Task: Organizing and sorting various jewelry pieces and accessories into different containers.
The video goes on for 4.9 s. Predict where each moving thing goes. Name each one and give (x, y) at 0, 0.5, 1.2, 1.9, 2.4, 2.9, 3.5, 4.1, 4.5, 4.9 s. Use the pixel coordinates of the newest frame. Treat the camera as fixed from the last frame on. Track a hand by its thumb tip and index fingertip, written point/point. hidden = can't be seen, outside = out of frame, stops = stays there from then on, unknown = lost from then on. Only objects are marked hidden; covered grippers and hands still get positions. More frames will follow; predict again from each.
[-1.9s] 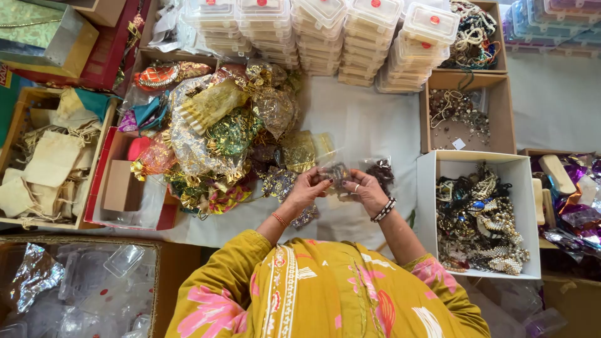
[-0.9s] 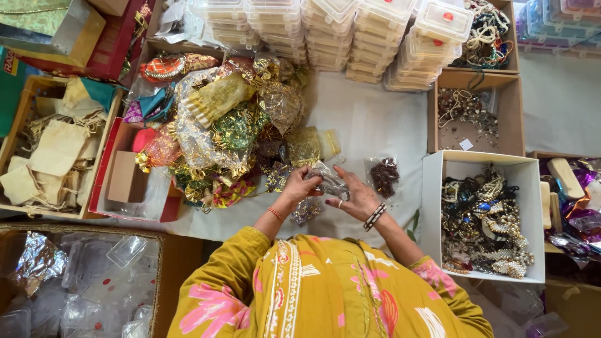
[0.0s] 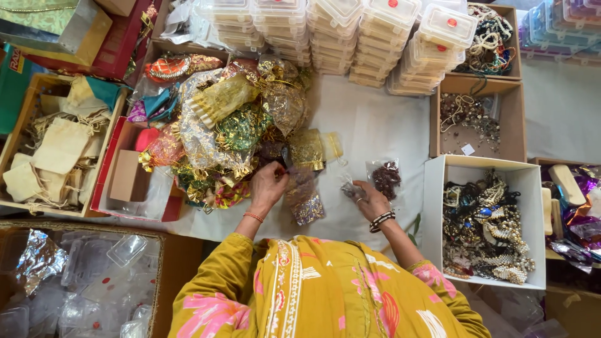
small clear packet of silvery jewelry: (352, 190) (346, 176) (349, 160) (356, 162) (359, 161) (348, 153) (347, 166) stops
mauve gold-patterned drawstring pouch: (299, 183) (340, 167) (345, 142) (349, 139) (335, 138) (344, 143) (341, 140) (335, 142) (338, 151) (332, 147)
left hand: (286, 174)/(282, 171) (337, 168)/(335, 168) (344, 142)/(340, 146) (336, 140)/(334, 137) (338, 145)/(339, 137) (341, 153)/(342, 141) (339, 159)/(344, 144) (331, 158)/(340, 143) (337, 165)/(343, 147) (336, 165)/(345, 149)
right hand: (355, 196)/(355, 181) (343, 176)/(345, 159) (348, 152)/(347, 145) (357, 151)/(356, 150) (354, 164)/(358, 158) (359, 162)/(358, 147) (351, 169)/(345, 161) (354, 163)/(354, 154) (354, 170)/(347, 156) (354, 171)/(342, 162)

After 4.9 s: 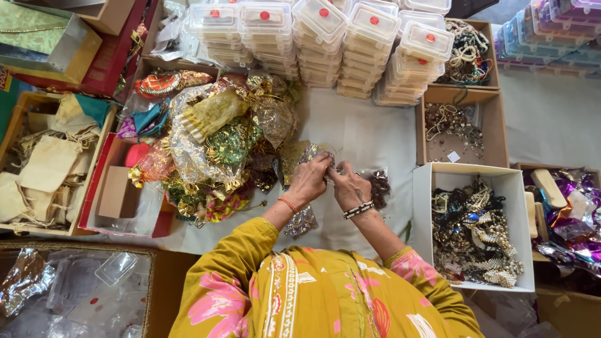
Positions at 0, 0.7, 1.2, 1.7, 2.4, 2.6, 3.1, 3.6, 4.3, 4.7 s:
mauve gold-patterned drawstring pouch: (316, 156) (318, 160) (324, 158) (318, 157) (328, 160) (330, 166) (326, 166) (327, 169) (334, 182) (332, 179)
left hand: (323, 174)/(331, 159) (322, 180)/(334, 165) (330, 179)/(338, 166) (323, 175)/(328, 159) (335, 185)/(349, 172) (330, 182)/(338, 168) (334, 187)/(343, 176) (333, 189)/(347, 174) (323, 179)/(324, 158) (318, 179)/(321, 172)
right hand: (341, 180)/(328, 171) (331, 180)/(338, 165) (341, 171)/(346, 166) (331, 185)/(329, 170) (344, 172)/(349, 154) (331, 180)/(343, 162) (340, 178)/(347, 176) (341, 179)/(344, 178) stops

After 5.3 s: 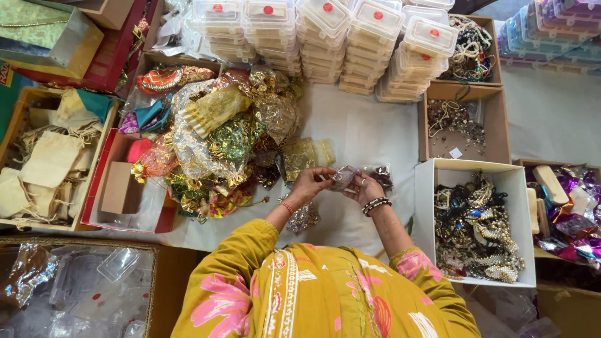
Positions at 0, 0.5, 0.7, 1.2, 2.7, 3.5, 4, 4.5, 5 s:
mauve gold-patterned drawstring pouch: (344, 177) (331, 176) (328, 177) (330, 183) (338, 176) stops
right hand: (355, 176)/(350, 171) (348, 177)/(344, 175) (356, 176)/(353, 177) (342, 174)/(340, 175) (352, 168)/(349, 167) (348, 171)/(345, 170) (343, 171)/(342, 170) stops

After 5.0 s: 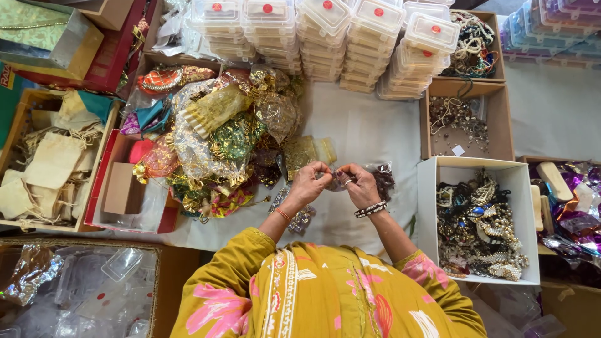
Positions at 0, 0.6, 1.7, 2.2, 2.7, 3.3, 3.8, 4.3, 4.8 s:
mauve gold-patterned drawstring pouch: (338, 179) (321, 178) (312, 173) (312, 174) (314, 186) (316, 180) (319, 176) stops
left hand: (329, 176)/(328, 173) (306, 163)/(309, 165) (293, 162)/(296, 163) (294, 168)/(297, 162) (297, 196)/(296, 181) (303, 193)/(301, 172) (308, 179)/(309, 178) (315, 181)/(314, 173) (317, 177)/(313, 176)
right hand: (339, 173)/(339, 172) (343, 178)/(342, 175) (325, 179)/(326, 175) (326, 177)/(327, 174) (327, 177)/(328, 174) (334, 171)/(332, 170) (333, 172)/(330, 169) (327, 172)/(325, 170) (325, 174)/(322, 172)

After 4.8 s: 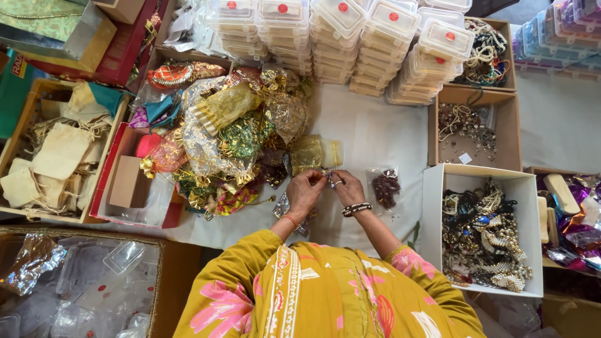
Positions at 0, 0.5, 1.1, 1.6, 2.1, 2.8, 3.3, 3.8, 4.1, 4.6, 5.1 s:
left hand: (325, 178)/(321, 177) (317, 177)/(315, 175) (315, 178)/(313, 179) (312, 176)/(311, 184) (311, 175)/(311, 177) (302, 172)/(300, 174) (314, 170)/(315, 172) (323, 177)/(320, 181) (315, 175)/(313, 178) (320, 173)/(322, 175) (319, 182)/(316, 178)

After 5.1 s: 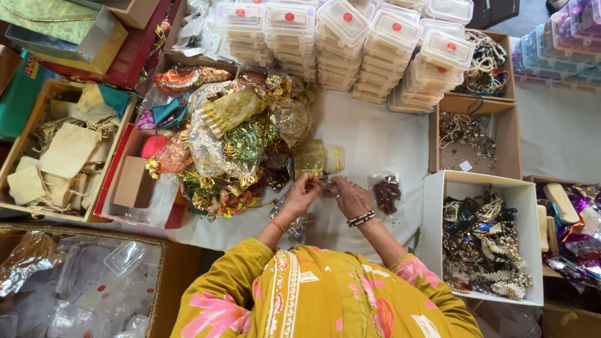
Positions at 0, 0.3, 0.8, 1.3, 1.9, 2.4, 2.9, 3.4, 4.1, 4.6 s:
mauve gold-patterned drawstring pouch: (328, 189) (322, 188) (250, 86) stops
clear packet of dark red beads: (386, 193) (386, 193) (386, 193) (386, 193) (389, 193) (381, 199) (360, 197) (358, 195) (354, 197) (353, 194)
brownish gold-patterned drawstring pouch: (299, 224) (299, 224) (299, 224) (299, 224) (299, 224) (304, 222) (297, 219) (294, 217) (295, 216) (286, 215)
left hand: (320, 187)/(317, 183) (329, 195)/(323, 186) (246, 84)/(236, 88) (258, 96)/(232, 84) (311, 173)/(309, 157) (306, 207)/(305, 198) (293, 202)/(292, 197) (287, 206)/(288, 198) (286, 191)/(288, 180) (273, 188)/(281, 176)
right hand: (331, 189)/(333, 181) (322, 191)/(325, 179) (357, 196)/(358, 188) (370, 202)/(371, 196) (388, 200)/(411, 179) (382, 202)/(387, 185) (370, 200)/(376, 186) (370, 196)/(374, 184) (366, 198)/(370, 187) (363, 196)/(368, 186)

